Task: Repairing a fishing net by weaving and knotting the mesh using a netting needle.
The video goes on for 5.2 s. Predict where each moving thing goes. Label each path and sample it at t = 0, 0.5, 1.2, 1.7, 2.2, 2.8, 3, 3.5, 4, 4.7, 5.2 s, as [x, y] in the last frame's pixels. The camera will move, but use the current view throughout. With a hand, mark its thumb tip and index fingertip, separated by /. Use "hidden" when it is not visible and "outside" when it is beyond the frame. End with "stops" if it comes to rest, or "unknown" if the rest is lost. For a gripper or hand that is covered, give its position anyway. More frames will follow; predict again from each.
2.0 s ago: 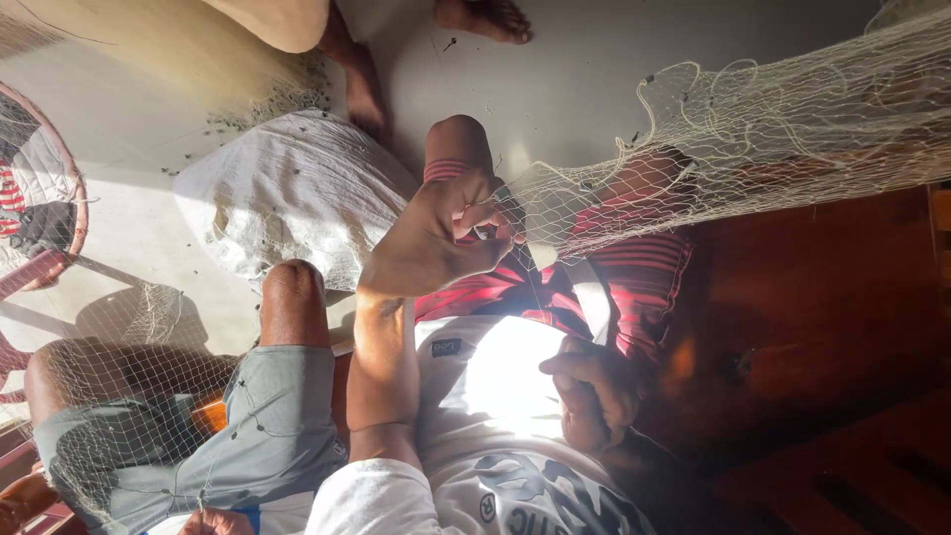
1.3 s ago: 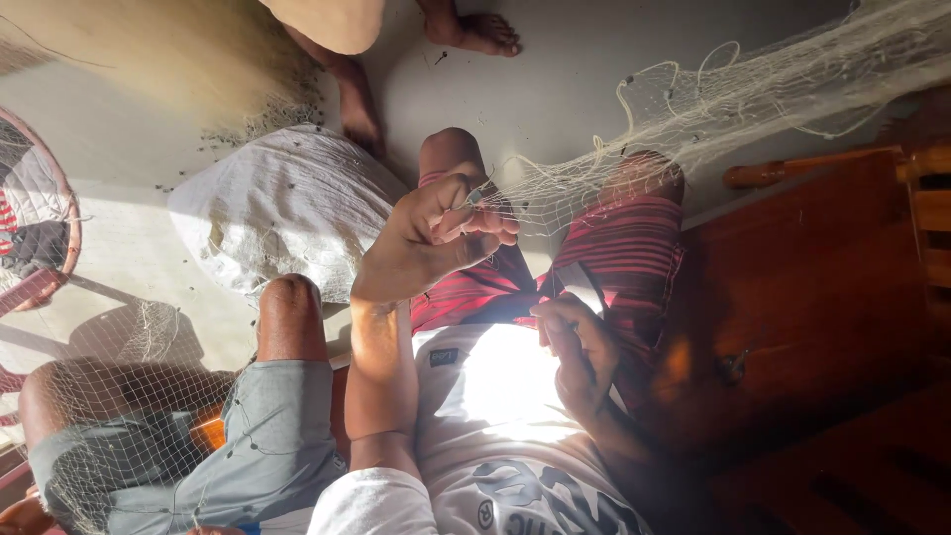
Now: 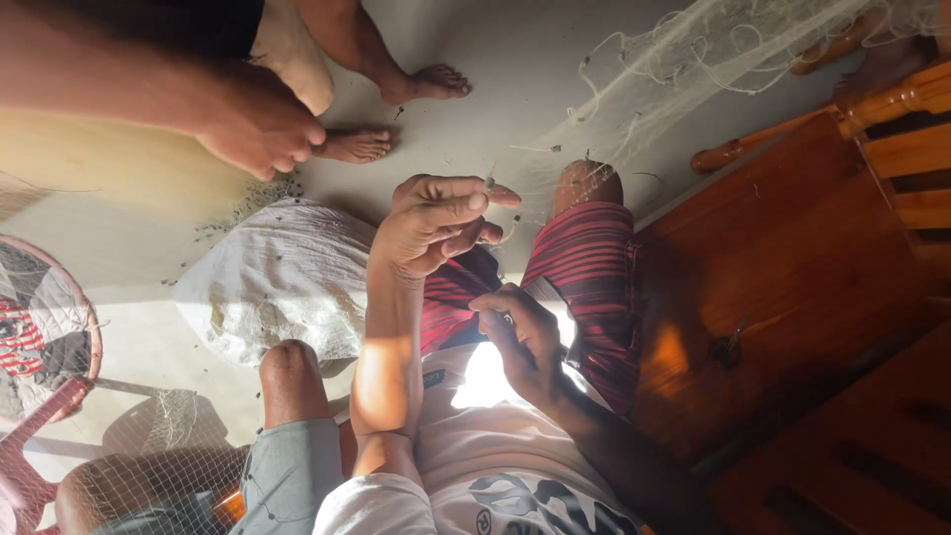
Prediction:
white fishing net with small weights: [684, 77] [686, 69] [634, 64] [624, 81] [634, 83] [640, 93] [634, 98] [621, 102] [625, 97] [629, 102] [640, 102]
dark netting needle: [505, 317] [515, 310] [534, 298] [549, 239] [533, 225] [539, 233] [534, 232] [525, 234] [519, 235] [499, 239] [504, 241]
left hand: [476, 202]/[494, 190] [442, 166]/[454, 183] [479, 207]/[430, 205] [459, 229]/[406, 229] [466, 241]/[411, 241] [466, 241]/[413, 238] [465, 244]/[412, 241] [459, 242]/[408, 243] [463, 243]/[412, 244] [481, 242]/[422, 223] [491, 243]/[432, 230]
right hand: [486, 312]/[468, 307] [496, 300]/[481, 297] [517, 293]/[500, 284] [536, 241]/[521, 227] [526, 225]/[500, 219] [540, 233]/[511, 226] [530, 229]/[505, 223] [524, 229]/[499, 223] [524, 236]/[493, 228] [522, 234]/[482, 243] [539, 225]/[504, 249]

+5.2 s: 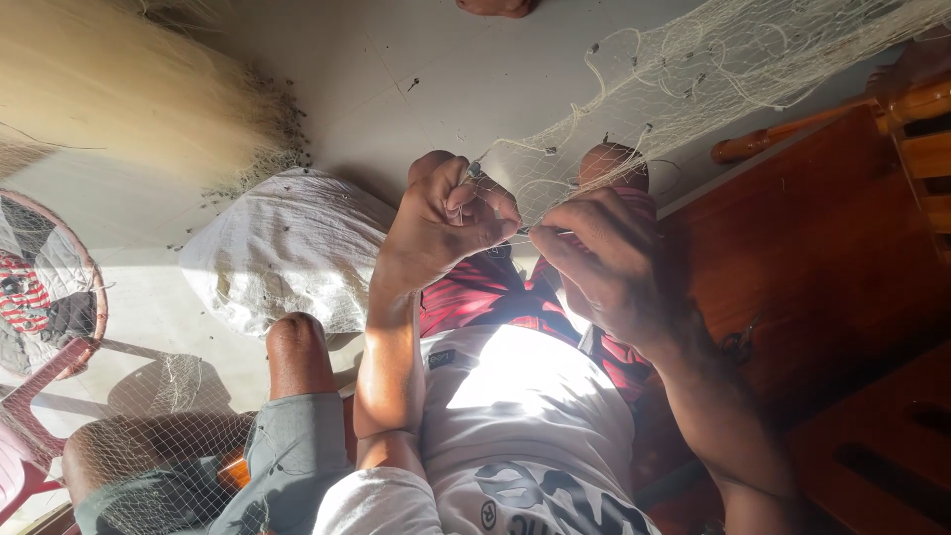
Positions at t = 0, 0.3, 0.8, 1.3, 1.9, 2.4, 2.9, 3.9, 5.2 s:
white fishing net with small weights: [691, 82] [692, 86] [690, 78] [694, 80] [692, 79] [682, 79] [682, 87] [680, 96] [693, 111]
dark netting needle: [532, 232] [507, 281] [470, 352] [526, 232] [504, 309] hidden hidden [548, 297] hidden
left hand: [512, 229]/[451, 213] [513, 240]/[457, 213] [508, 226]/[455, 209] [512, 230]/[455, 213] [509, 231]/[459, 212] [518, 227]/[443, 207] [503, 254]/[444, 221] [509, 235]/[453, 214] [502, 256]/[441, 231]
right hand: [571, 216]/[531, 240] [546, 233]/[508, 264] [456, 378]/[470, 401] [526, 234]/[520, 229] [508, 310]/[486, 287] [485, 309]/[463, 291] [501, 316]/[494, 301] [527, 284]/[526, 273] [498, 297]/[489, 290]

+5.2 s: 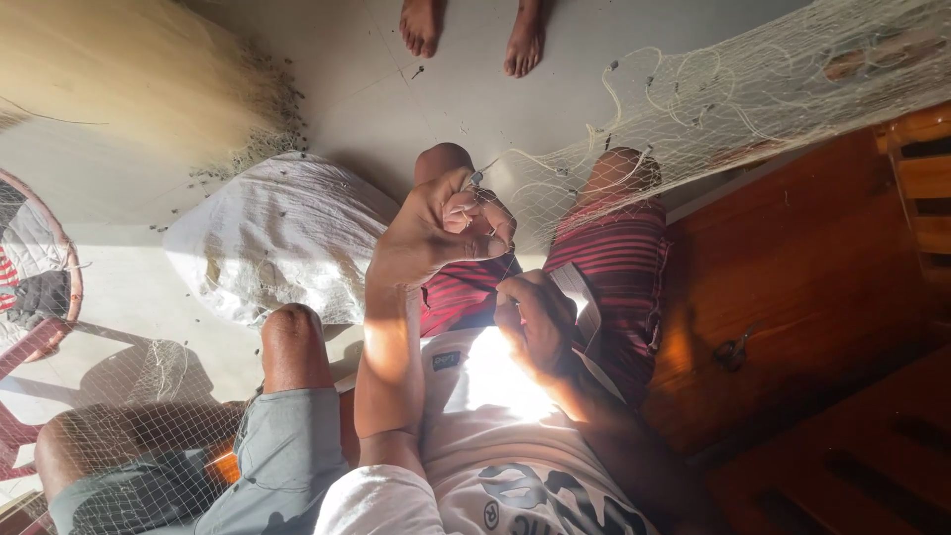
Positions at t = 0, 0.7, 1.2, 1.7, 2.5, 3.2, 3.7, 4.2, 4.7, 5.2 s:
white fishing net with small weights: [713, 116] [700, 73] [707, 82] [680, 97] [676, 148] [660, 142] [681, 136] [695, 122] [685, 115] [700, 137]
dark netting needle: hidden [569, 299] [570, 298] [545, 310] [496, 322] [480, 292] [515, 294] [561, 298] [561, 255] [526, 280]
left hand: [513, 252]/[453, 223] [517, 211]/[464, 197] [510, 236]/[448, 210] [492, 240]/[429, 218] [490, 268]/[443, 264] [483, 270]/[429, 267] [504, 277]/[467, 251] [503, 251]/[457, 235] [506, 253]/[455, 225] [515, 272]/[462, 247]
right hand: [503, 293]/[495, 286] [543, 284]/[533, 286] [542, 294]/[535, 296] [521, 308]/[514, 312] [479, 306]/[466, 304] [482, 308]/[478, 307] [525, 341]/[513, 344] [536, 298]/[528, 266] [544, 252]/[535, 244] [533, 303]/[523, 292]

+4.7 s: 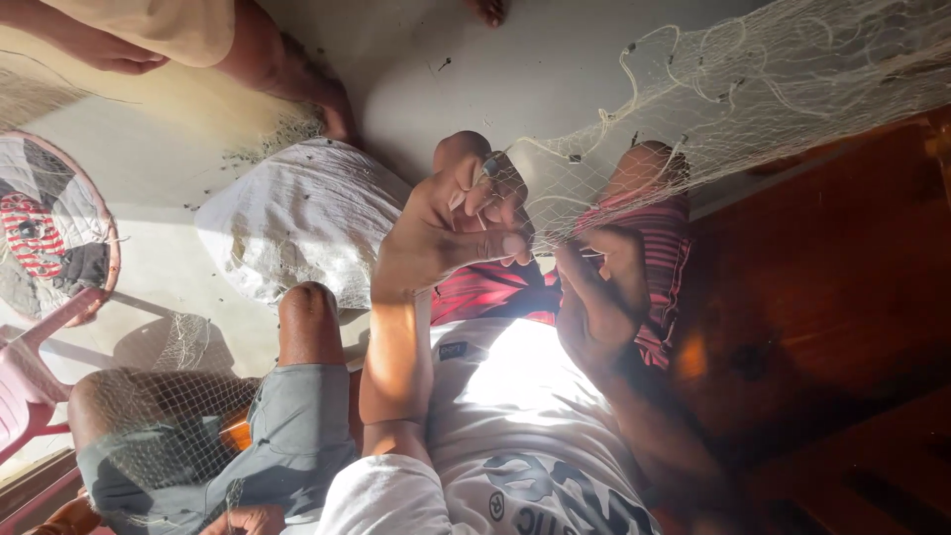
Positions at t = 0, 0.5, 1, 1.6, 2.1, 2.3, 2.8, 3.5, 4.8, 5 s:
white fishing net with small weights: [721, 107] [736, 130] [753, 138] [764, 117] [766, 130] [764, 118] [776, 102] [766, 89] stops
dark netting needle: [580, 250] [543, 274] [546, 272] [557, 264] [566, 258] [562, 263] [589, 249] [627, 229] [652, 265] [643, 243]
left hand: [523, 245]/[473, 214] [532, 265]/[479, 237] [552, 256]/[500, 236] [560, 256]/[517, 244] [552, 250]/[503, 236] [551, 237]/[500, 225] [551, 243]/[500, 226] [563, 253]/[497, 209] [570, 227]/[512, 198] [579, 223]/[515, 198]
right hand: [563, 246]/[553, 237] [549, 297]/[539, 285] [546, 288]/[546, 256] [606, 316]/[608, 307] [582, 260]/[572, 244] [565, 267]/[558, 249] [580, 233]/[581, 257] [595, 216]/[588, 230] [619, 255]/[612, 243] [614, 233]/[606, 223]

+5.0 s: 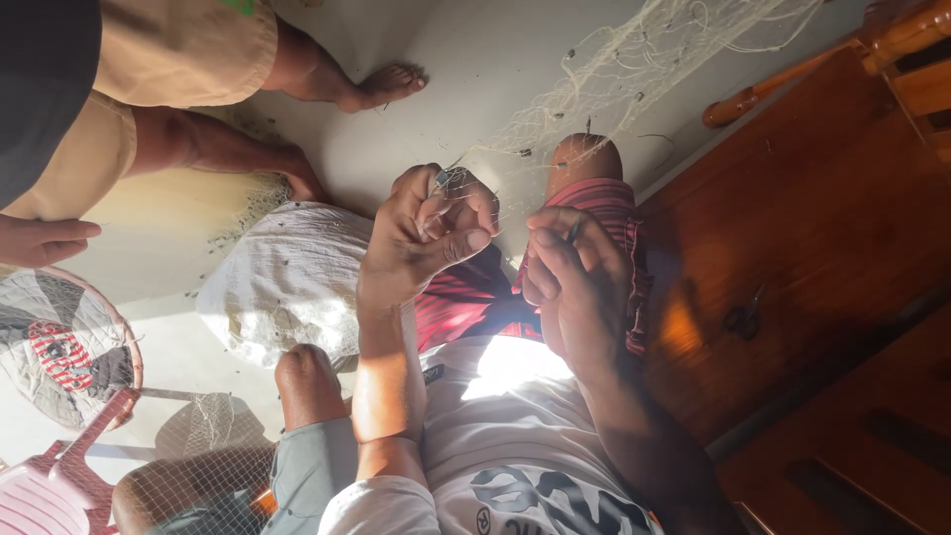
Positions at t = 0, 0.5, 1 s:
white fishing net with small weights: [632, 71] [642, 69] [690, 67]
left hand: [498, 232]/[428, 224] [476, 196]/[483, 197] [505, 200]/[516, 182]

